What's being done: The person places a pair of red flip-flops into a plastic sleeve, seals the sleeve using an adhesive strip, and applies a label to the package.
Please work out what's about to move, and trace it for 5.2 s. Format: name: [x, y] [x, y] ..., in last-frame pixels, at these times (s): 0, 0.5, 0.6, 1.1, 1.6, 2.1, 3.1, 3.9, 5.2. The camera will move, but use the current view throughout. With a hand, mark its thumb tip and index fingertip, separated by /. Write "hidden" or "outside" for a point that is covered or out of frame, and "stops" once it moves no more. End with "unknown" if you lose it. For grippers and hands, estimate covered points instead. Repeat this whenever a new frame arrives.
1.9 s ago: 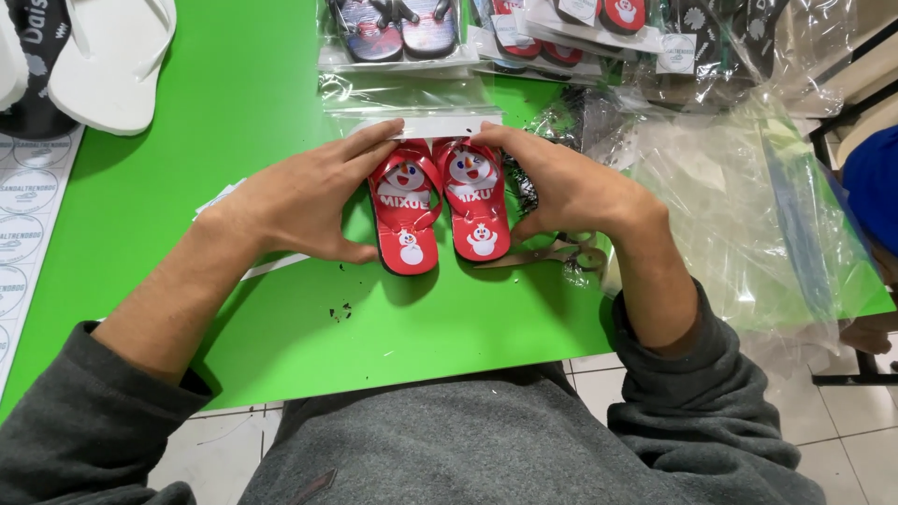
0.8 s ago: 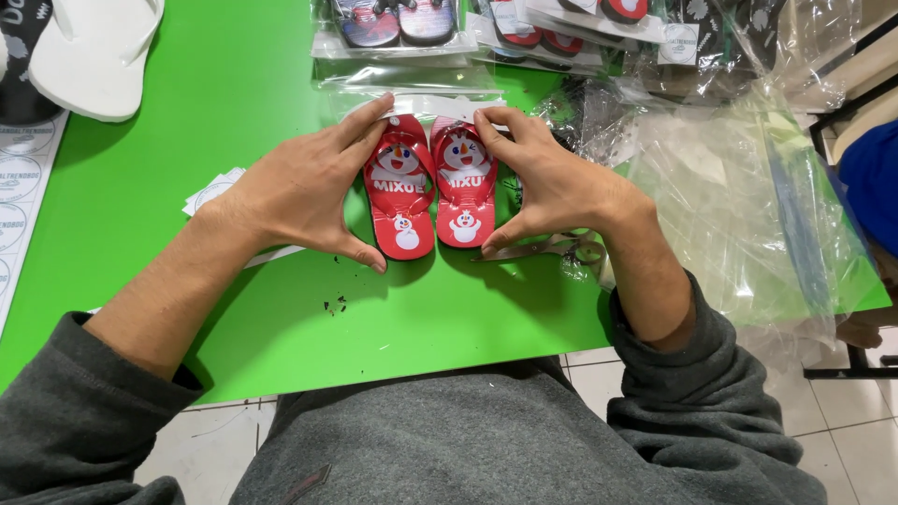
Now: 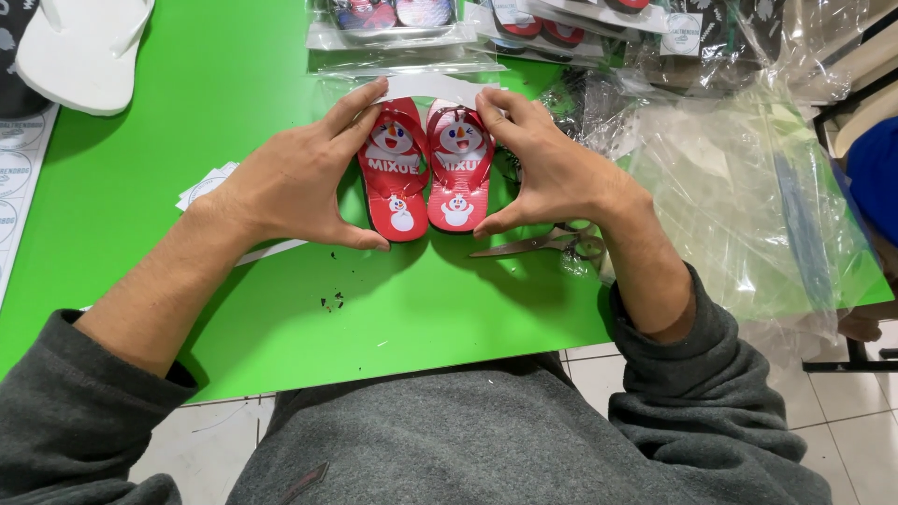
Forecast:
red flip-flop: [394, 171] [393, 161] [391, 161] [399, 169] [392, 169] [385, 163] [386, 139] [381, 134] [378, 130]
red flip-flop: [459, 166] [459, 155] [456, 154] [465, 162] [460, 163] [449, 157] [450, 135] [445, 129] [447, 122]
left hand: [386, 252]/[384, 99] [385, 242]/[380, 89] [383, 238]/[382, 92] [381, 242]/[386, 108] [382, 248]/[385, 107] [378, 242]/[383, 103] [383, 209]/[378, 112] [396, 208]/[373, 78] [392, 198]/[375, 88]
right hand: [479, 243]/[475, 98] [477, 228]/[479, 79] [473, 223]/[474, 79] [475, 250]/[464, 87] [478, 244]/[460, 92] [460, 233]/[454, 87] [456, 200]/[460, 85] [450, 206]/[465, 90] [445, 190]/[463, 79]

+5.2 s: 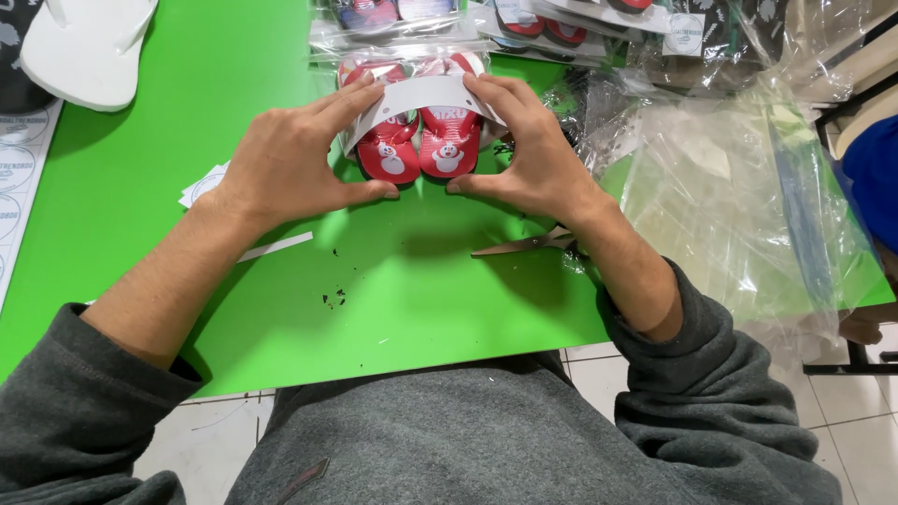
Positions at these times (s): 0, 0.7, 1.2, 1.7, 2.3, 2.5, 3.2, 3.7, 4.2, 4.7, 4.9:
red flip-flop: [382, 126] [378, 77] [380, 81] [380, 91] [376, 89] [374, 85] [381, 94] [381, 94] [389, 117] [396, 129] [394, 131]
red flip-flop: [450, 119] [455, 77] [451, 78] [450, 88] [446, 84] [445, 80] [452, 89] [453, 91] [456, 105] stops
clear plastic sleeve with white header: [415, 84] [417, 90] [417, 101] [415, 100] [416, 97] [415, 95] [422, 108] [425, 111] [429, 131] [434, 141] [434, 142]
left hand: [395, 195]/[378, 84] [363, 144]/[381, 104] [394, 158]/[395, 116] [411, 176]/[419, 148] [413, 179]/[429, 167] [412, 182]/[434, 159] [433, 189]/[453, 177] [442, 199]/[462, 182] [455, 220]/[476, 207] [452, 246]/[483, 232] [450, 248]/[485, 236]
right hand: [448, 187]/[467, 76] [456, 149]/[475, 102] [458, 166]/[480, 122] [455, 164]/[470, 114] [453, 207]/[433, 201] [445, 216]/[427, 195] [422, 220]/[441, 208] [422, 198]/[464, 209] [452, 180]/[429, 138] [451, 189]/[432, 126] [449, 189]/[427, 141]

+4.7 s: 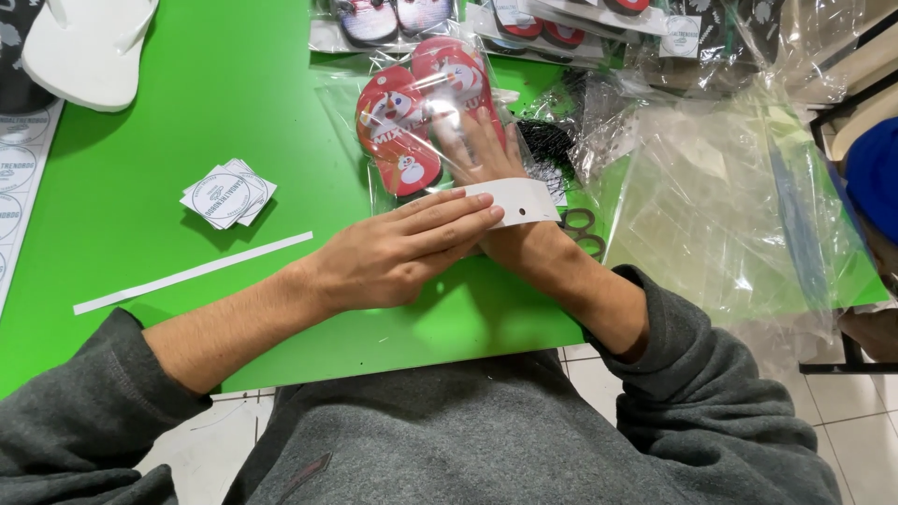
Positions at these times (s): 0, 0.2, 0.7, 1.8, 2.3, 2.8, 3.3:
red flip-flop: [456, 101] [454, 103] [454, 107] [470, 118] [467, 125] [462, 130] [462, 130]
clear plastic sleeve with white header: [435, 143] [435, 144] [432, 144] [445, 151] [440, 163] stops
left hand: [454, 246]/[484, 233] [452, 248]/[486, 236] [451, 245]/[485, 225] [440, 266]/[493, 252] [366, 179]/[394, 177] [249, 152]/[222, 148] [231, 181]/[213, 170]
right hand: [451, 190]/[432, 128] [449, 190]/[428, 143] [430, 184]/[396, 133] [423, 199]/[401, 144] [396, 268]/[386, 185] [390, 270]/[395, 242] [397, 270]/[437, 270]

